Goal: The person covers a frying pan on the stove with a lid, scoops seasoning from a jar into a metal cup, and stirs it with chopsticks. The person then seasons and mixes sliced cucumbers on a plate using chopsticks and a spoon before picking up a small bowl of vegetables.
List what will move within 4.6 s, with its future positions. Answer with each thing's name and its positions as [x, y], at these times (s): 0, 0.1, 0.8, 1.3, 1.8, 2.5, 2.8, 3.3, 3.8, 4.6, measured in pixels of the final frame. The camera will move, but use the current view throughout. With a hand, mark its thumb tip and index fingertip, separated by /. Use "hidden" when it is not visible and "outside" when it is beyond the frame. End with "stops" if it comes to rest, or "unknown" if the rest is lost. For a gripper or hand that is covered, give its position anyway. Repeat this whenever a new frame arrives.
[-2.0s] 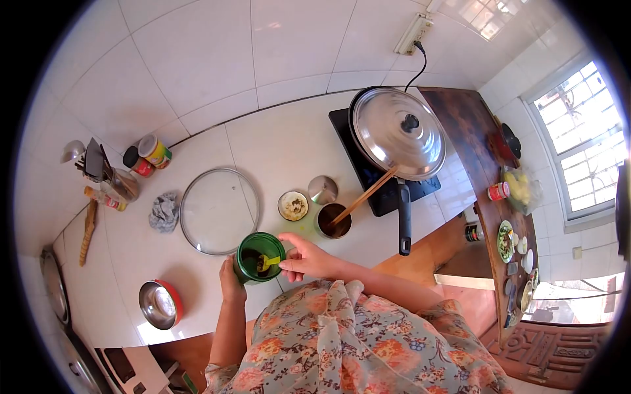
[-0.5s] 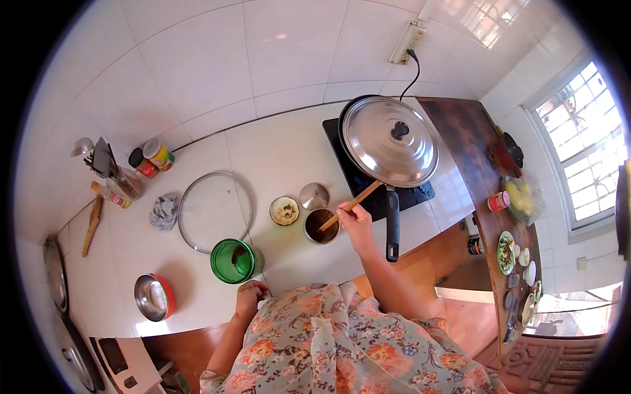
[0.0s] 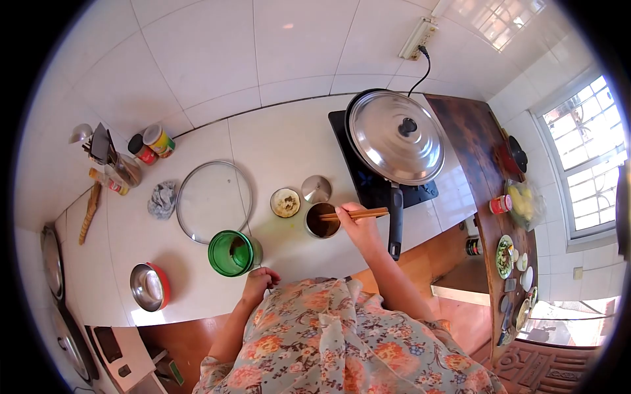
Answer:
pair of wooden chopsticks: [354, 214] [349, 219] [353, 220] [354, 222] [351, 223] [351, 226] [347, 224] [350, 228] [356, 218] [359, 209]
left hand: [269, 279]/[276, 275] [270, 278]/[277, 274] [270, 277]/[277, 272] [277, 274]/[284, 272] [308, 240]/[309, 243] [313, 225]/[312, 235] stops
right hand: [335, 210]/[337, 212] [330, 215]/[331, 217] [337, 215]/[338, 213] [336, 216]/[335, 220] [333, 219]/[334, 218] [334, 219]/[333, 221] [331, 219]/[333, 217] [334, 223]/[335, 220] [335, 213]/[336, 213] [343, 204]/[344, 212]

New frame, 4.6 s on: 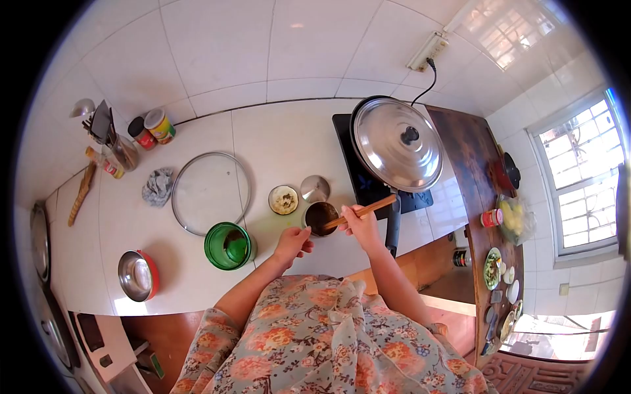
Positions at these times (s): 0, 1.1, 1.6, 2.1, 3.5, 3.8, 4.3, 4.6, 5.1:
green translucent jar: [230, 246] [229, 245] [249, 249] [267, 246] [258, 254] [260, 246] [273, 245] [276, 247] [282, 250]
yellow plastic scoop: hidden [247, 247] [257, 248] [278, 250] [269, 250] [265, 250] [258, 250] [253, 251] [273, 249]
pair of wooden chopsticks: [359, 212] [356, 198] stops
left hand: [309, 226]/[308, 237] [243, 274]/[212, 242] [255, 264]/[228, 233] [246, 272]/[231, 231] [220, 237]/[237, 219] [224, 230]/[236, 207] [235, 225]/[244, 209] [238, 223]/[250, 212] [246, 222]/[257, 213]
right hand: [343, 205]/[343, 214] [345, 205]/[346, 207] [274, 238]/[273, 223] [291, 240]/[284, 228] [289, 246]/[291, 230] [286, 258]/[282, 249] [282, 255]/[271, 241] [294, 259]/[281, 243] [283, 264]/[269, 246]

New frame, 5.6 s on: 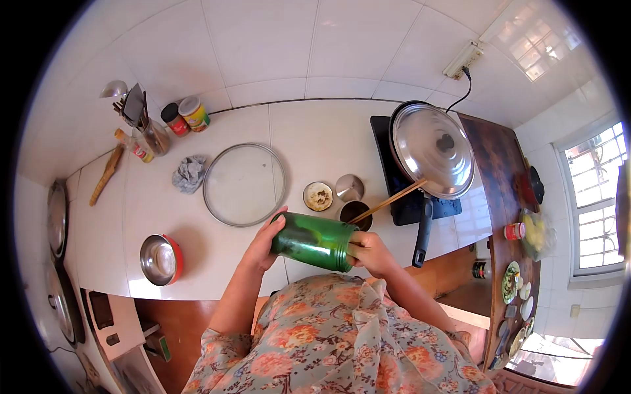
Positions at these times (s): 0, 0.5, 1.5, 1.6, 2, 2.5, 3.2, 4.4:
green translucent jar: [314, 241] [314, 234] [297, 231] [295, 231] [295, 232] [298, 234] [300, 236] [263, 247]
yellow plastic scoop: [327, 244] [351, 239] [374, 229] [373, 229] [367, 219] [364, 219] [355, 227] [288, 257]
left hand: [279, 215]/[286, 207] [277, 212]/[287, 207] [259, 216]/[272, 212] [256, 217]/[269, 212] [257, 219]/[271, 215] [259, 220]/[274, 216] [264, 222]/[278, 218] [253, 234]/[261, 228]
right hand: [345, 244]/[339, 243] [369, 242]/[360, 239] [393, 240]/[387, 235] [390, 240]/[385, 235] [381, 241]/[377, 226] [380, 240]/[373, 227] [375, 238]/[370, 232] [293, 241]/[294, 235]

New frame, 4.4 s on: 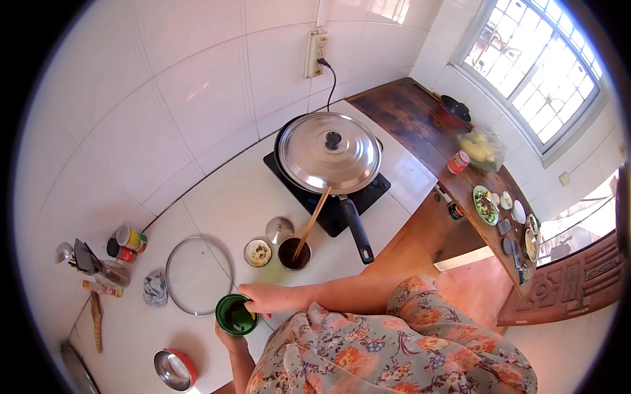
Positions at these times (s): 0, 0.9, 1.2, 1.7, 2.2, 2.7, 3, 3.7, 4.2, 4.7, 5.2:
pair of wooden chopsticks: [312, 223] [312, 221] [296, 219] [289, 215] [304, 233] [316, 244] [310, 246] [312, 244] [318, 244] [320, 245] [324, 245]
left hand: [223, 309]/[228, 300] [274, 325]/[277, 319] [285, 305]/[287, 298] [296, 267]/[276, 252] [301, 268]/[274, 246] [300, 267]/[274, 246] [300, 267]/[274, 246] [299, 267]/[275, 246] [277, 285]/[263, 269] [277, 282]/[274, 265] [280, 273]/[288, 251]
right hand: [248, 300]/[248, 295] [303, 225]/[308, 213] [297, 222]/[300, 214] [281, 223]/[283, 214] [298, 247]/[298, 243] [304, 247]/[305, 247] [300, 247]/[301, 246] [300, 247]/[302, 248] [307, 245]/[308, 243] stops

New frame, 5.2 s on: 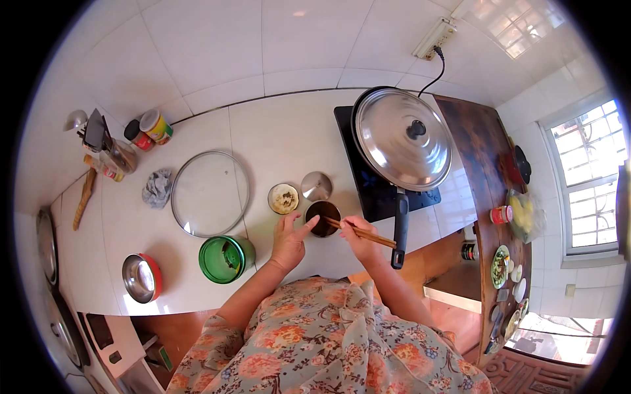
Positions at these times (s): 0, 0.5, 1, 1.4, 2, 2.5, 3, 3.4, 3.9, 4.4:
pair of wooden chopsticks: [360, 232] [353, 238] [359, 236] [355, 239] [356, 242] [360, 240] [353, 244] [347, 245] [371, 214] [364, 205]
small round tin lid with dark printed top: [284, 198] [284, 198] [284, 198] [284, 198] [277, 196] [293, 209] [277, 217] [276, 228] [291, 229] [293, 236]
left hand: [296, 236]/[316, 218] [295, 239]/[307, 226] [292, 242]/[302, 224] [286, 237]/[288, 217] [283, 208]/[280, 205] [272, 217]/[279, 218] [263, 223]/[265, 222] [268, 229]/[269, 229] [276, 239]/[277, 233] [274, 249]/[277, 239]
right hand: [340, 225]/[340, 223] [338, 228]/[340, 226] [341, 224]/[344, 222] [336, 231]/[338, 230] [339, 233]/[340, 232] [338, 231]/[340, 229] [335, 235]/[335, 231] [334, 231]/[337, 229] [347, 209]/[346, 211] [340, 197]/[340, 200]

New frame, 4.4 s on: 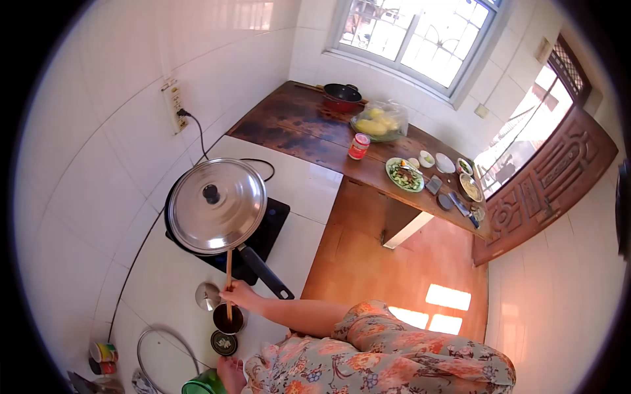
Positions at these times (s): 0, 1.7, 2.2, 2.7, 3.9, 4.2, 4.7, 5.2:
green translucent jar: [202, 384] [202, 384] [202, 384] [202, 384] [202, 384] [202, 384] [202, 384] outside
black round jar lid: [445, 201] [445, 201] [442, 196] [439, 192] [371, 253] [348, 286] [287, 359] outside

